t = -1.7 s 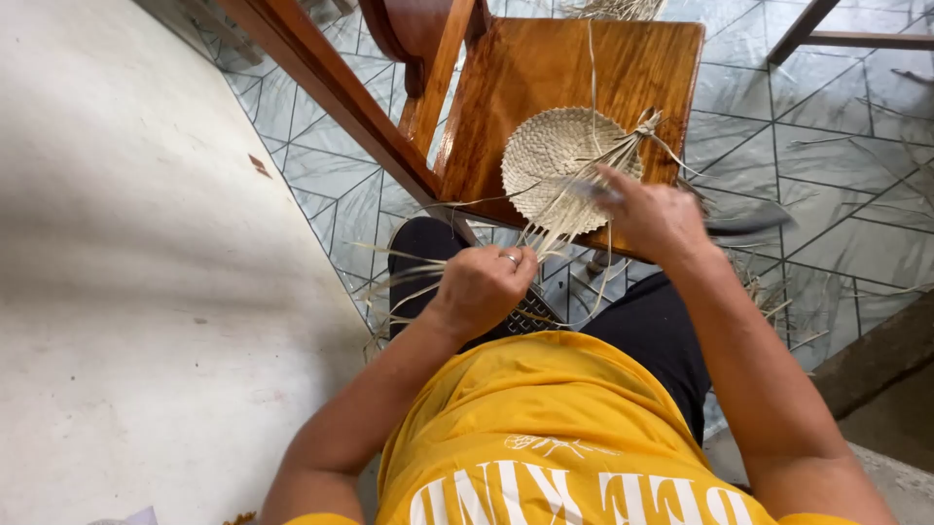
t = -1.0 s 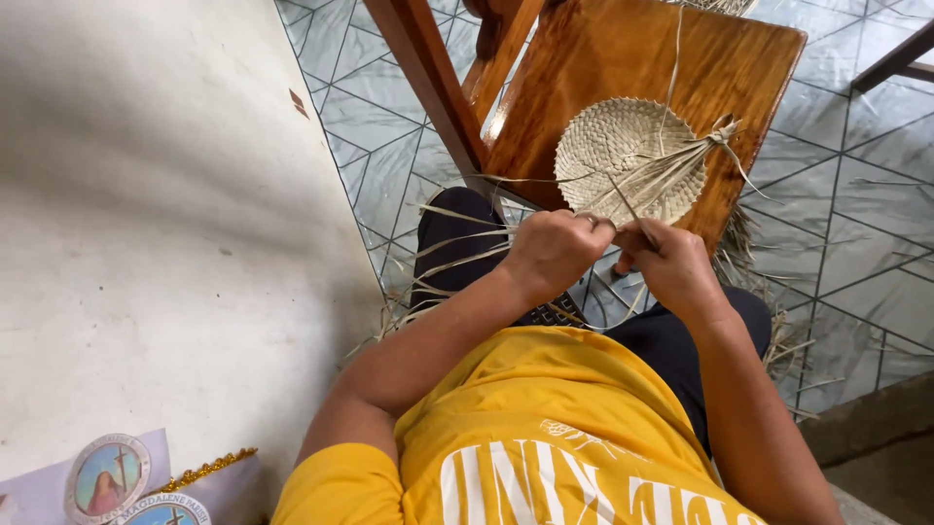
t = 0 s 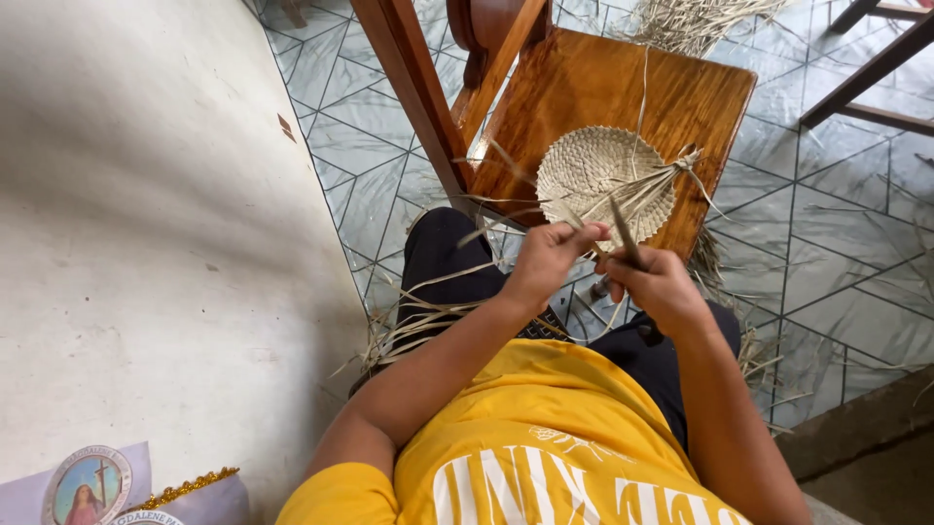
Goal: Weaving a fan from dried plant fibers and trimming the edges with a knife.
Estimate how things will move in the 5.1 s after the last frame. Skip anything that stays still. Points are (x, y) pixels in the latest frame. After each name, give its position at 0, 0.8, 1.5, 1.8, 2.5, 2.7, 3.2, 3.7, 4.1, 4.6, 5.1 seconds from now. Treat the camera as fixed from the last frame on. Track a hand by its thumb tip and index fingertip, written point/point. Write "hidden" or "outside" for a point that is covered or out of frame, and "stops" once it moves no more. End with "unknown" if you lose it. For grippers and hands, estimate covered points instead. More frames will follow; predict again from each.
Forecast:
knife with dark handle: (632, 255) (657, 257) (724, 260) (776, 249) (709, 276) (680, 273) (725, 260) (679, 280) (716, 274) (785, 272) (607, 257)
knotted bundle of dried fibers: (620, 201) (620, 201) (620, 201) (620, 201) (620, 201) (620, 201) (573, 216) (632, 200) stops
dried fiber strip: (576, 226) (537, 221) (658, 253) (648, 80) (555, 112) stops
dried fiber strip: (638, 131) (638, 131) (638, 131) (638, 131) (638, 131) (638, 131) (710, 221) (652, 257) (683, 254) (641, 218) (596, 224)
left hand: (605, 224)/(607, 243) (447, 170)/(453, 173) (604, 262)/(601, 264) (561, 108)/(568, 111) (551, 174)/(557, 166) (530, 204)/(532, 201) (525, 279)/(537, 247) (633, 243)/(639, 255) (662, 284)/(669, 294) (474, 229)/(482, 244) (570, 214)/(578, 207)
right hand: (611, 265)/(606, 265) (638, 271)/(632, 278) (710, 265)/(702, 272) (752, 245)/(761, 219) (692, 275)/(695, 285) (662, 274)/(665, 280) (707, 249)/(706, 252) (648, 294)/(648, 290) (713, 247)/(686, 257) (779, 242)/(771, 245) (613, 251)/(606, 262)

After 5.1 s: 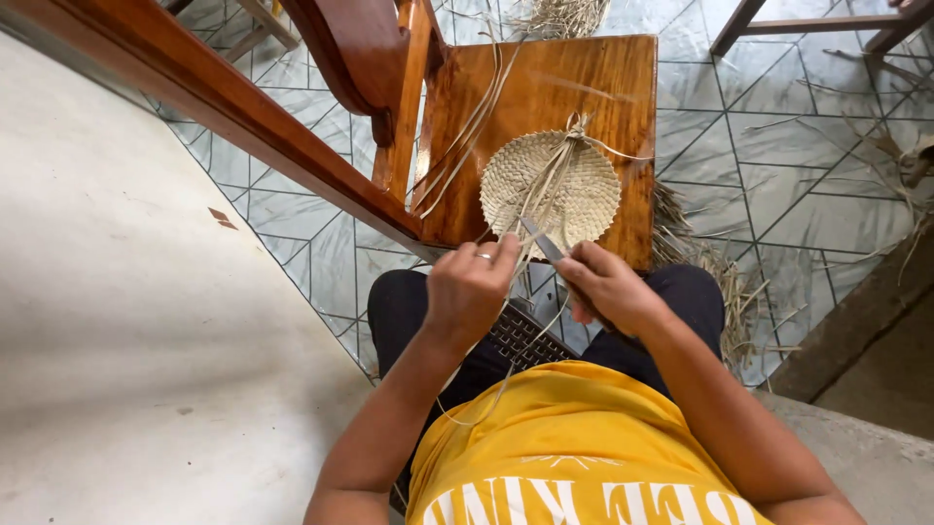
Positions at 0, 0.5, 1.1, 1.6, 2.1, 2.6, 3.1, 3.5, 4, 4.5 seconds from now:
knife with dark handle: (562, 267) (634, 277) (530, 287) (541, 285) (605, 258) (661, 269) (559, 281) (556, 280) (691, 223) (566, 276)
dried fiber strip: (533, 262) (491, 238) (543, 296) (540, 306) (509, 280) (418, 214) (586, 275) (556, 277) (568, 236) (588, 275)
left hand: (507, 248)/(512, 238) (330, 237)/(319, 250) (520, 308)/(529, 306) (508, 303)/(506, 314) (408, 303)/(406, 309) (356, 274)/(359, 285) (538, 271)/(538, 269) (538, 266)/(535, 273) (405, 260)/(411, 279) (534, 279)/(533, 291)
right hand: (565, 261)/(563, 271) (628, 217)/(622, 233) (531, 290)/(535, 294) (545, 286)/(543, 294) (608, 241)/(603, 261) (677, 187)/(662, 205) (546, 269)/(552, 277) (555, 251)/(548, 275) (716, 192)/(695, 219) (562, 257)/(560, 272)

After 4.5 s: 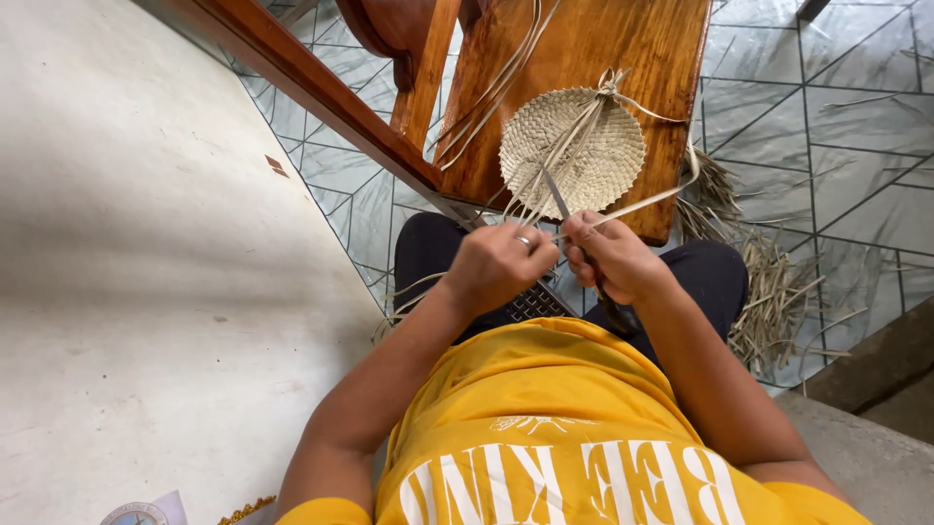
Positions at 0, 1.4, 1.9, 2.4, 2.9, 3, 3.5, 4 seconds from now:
knife with dark handle: (576, 241) (623, 225) (561, 228) (669, 229) (562, 220) (574, 210) (557, 231) (704, 211)
dried fiber strip: (584, 229) (521, 237) (550, 240) (496, 211) (548, 222) (550, 222) (541, 234) (496, 201)
left hand: (539, 236)/(535, 246) (448, 264)/(446, 276) (552, 260)/(552, 254) (424, 224)/(436, 225) (534, 226)/(540, 219) (531, 230)/(535, 222) (522, 236)/(522, 233) (399, 221)/(402, 233)
right hand: (574, 221)/(571, 236) (629, 188)/(615, 215) (561, 227)/(566, 250) (697, 156)/(682, 199) (561, 216)/(558, 241) (575, 205)/(573, 225) (561, 222)/(561, 243) (737, 151)/(709, 183)

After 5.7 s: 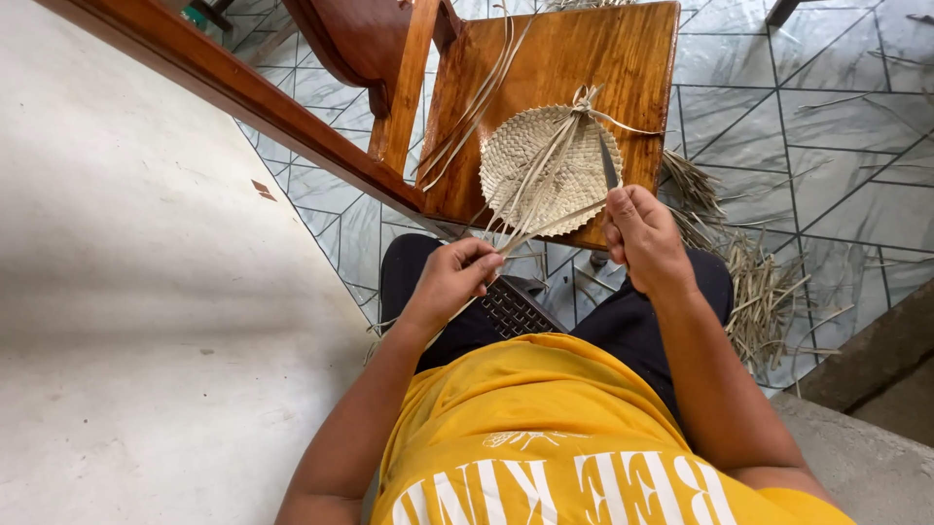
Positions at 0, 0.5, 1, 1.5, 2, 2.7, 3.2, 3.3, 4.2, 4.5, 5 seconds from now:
knife with dark handle: (616, 197) (596, 227) (715, 259) (542, 247) (771, 183) (615, 179) (580, 158) (581, 172) (637, 200) (625, 208) (611, 213)
dried fiber strip: (474, 117) (474, 117) (474, 117) (474, 117) (474, 117) (474, 117) (474, 117) (474, 117) (480, 98) (477, 121) (491, 123)
dried fiber strip: (552, 223) (529, 243) (393, 179) (528, 269) (418, 197) (533, 219) (446, 212) (440, 197) (455, 138) (454, 178) (444, 196)
left hand: (499, 259)/(500, 258) (482, 262)/(482, 269) (341, 245)/(358, 257) (512, 278)/(514, 284) (373, 254)/(378, 265) (465, 278)/(467, 288) (434, 228)/(437, 239) (426, 221)/(429, 234) (467, 136)/(474, 127) (446, 197)/(453, 194) (419, 232)/(427, 234)
right hand: (620, 187)/(608, 209) (594, 212)/(589, 233) (733, 171)/(731, 197) (550, 241)/(549, 264) (833, 141)/(777, 169) (604, 147)/(597, 172) (540, 137)/(550, 136) (543, 164)/(550, 162) (611, 198)/(613, 197) (598, 205)/(601, 202) (591, 203)/(594, 196)

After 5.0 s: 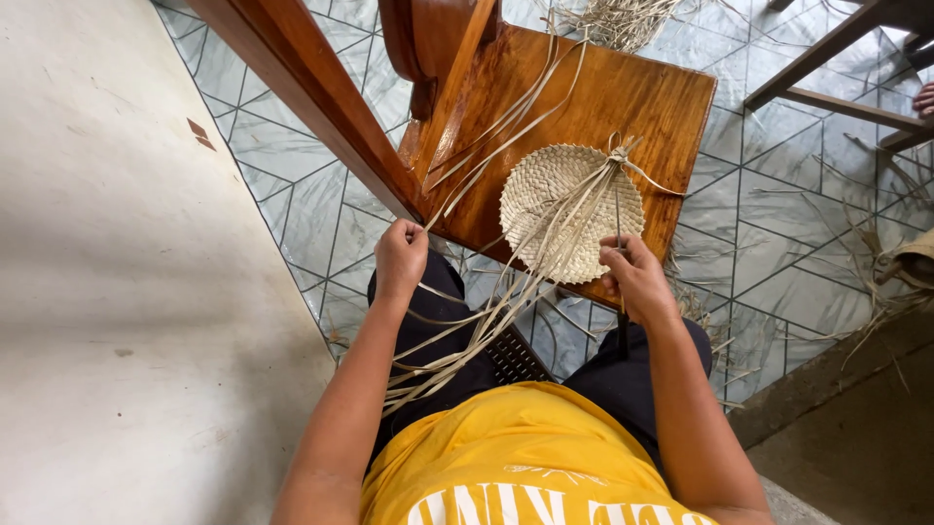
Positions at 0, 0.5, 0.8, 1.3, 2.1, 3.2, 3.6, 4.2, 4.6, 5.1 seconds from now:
knife with dark handle: (620, 262) (539, 251) (496, 252) (466, 253) (460, 242) (516, 245) (520, 251) (569, 301) (692, 263) (705, 334)
dried fiber strip: (518, 136) (514, 162) (513, 161) (518, 163) (519, 152) (542, 160) stops
dried fiber strip: (452, 201) (451, 207) (445, 210) (444, 226) (442, 211) (503, 239) (518, 259) (534, 269) (562, 244) (469, 202)
left hand: (416, 235)/(423, 238) (421, 241)/(423, 243) (419, 244)/(419, 248) (429, 246)/(431, 252) (421, 228)/(427, 217) (462, 240)/(469, 240) (510, 257)/(507, 279) (517, 276)/(515, 291) (435, 255)/(437, 267) (402, 219)/(420, 225)
right hand: (604, 248)/(605, 240) (532, 261)/(540, 254) (493, 253)/(506, 257) (450, 226)/(457, 248) (435, 221)/(450, 240) (527, 236)/(514, 259) (528, 259)/(523, 268) (560, 255)/(560, 282) (723, 218)/(691, 252) (709, 236)/(708, 273)

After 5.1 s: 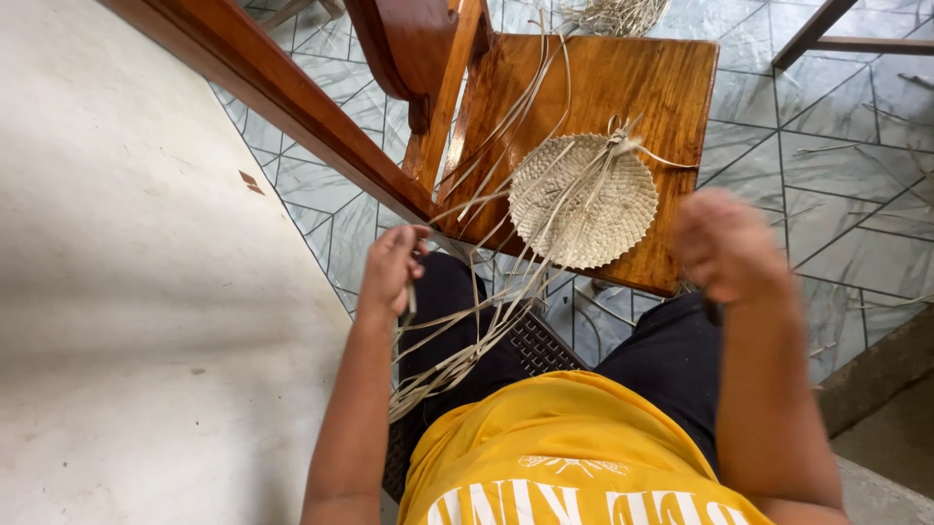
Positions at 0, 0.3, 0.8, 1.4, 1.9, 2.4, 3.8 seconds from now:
knife with dark handle: (708, 292) (559, 262) (611, 257) (576, 260) (549, 263) (656, 259) (621, 247)
dried fiber strip: (467, 204) (571, 233) (541, 246) (461, 191) (604, 225) (543, 237) (572, 276)
left hand: (409, 229)/(426, 232) (526, 267)/(524, 273) (495, 255)/(490, 264) (444, 237)/(461, 235) (517, 263)/(519, 273) (442, 268)/(439, 272) (557, 293)/(562, 287)
right hand: (695, 195)/(700, 231) (549, 254)/(548, 262) (614, 218)/(605, 245) (610, 256)/(611, 258) (550, 252)/(546, 271) (668, 198)/(651, 224) (589, 248)/(601, 246)

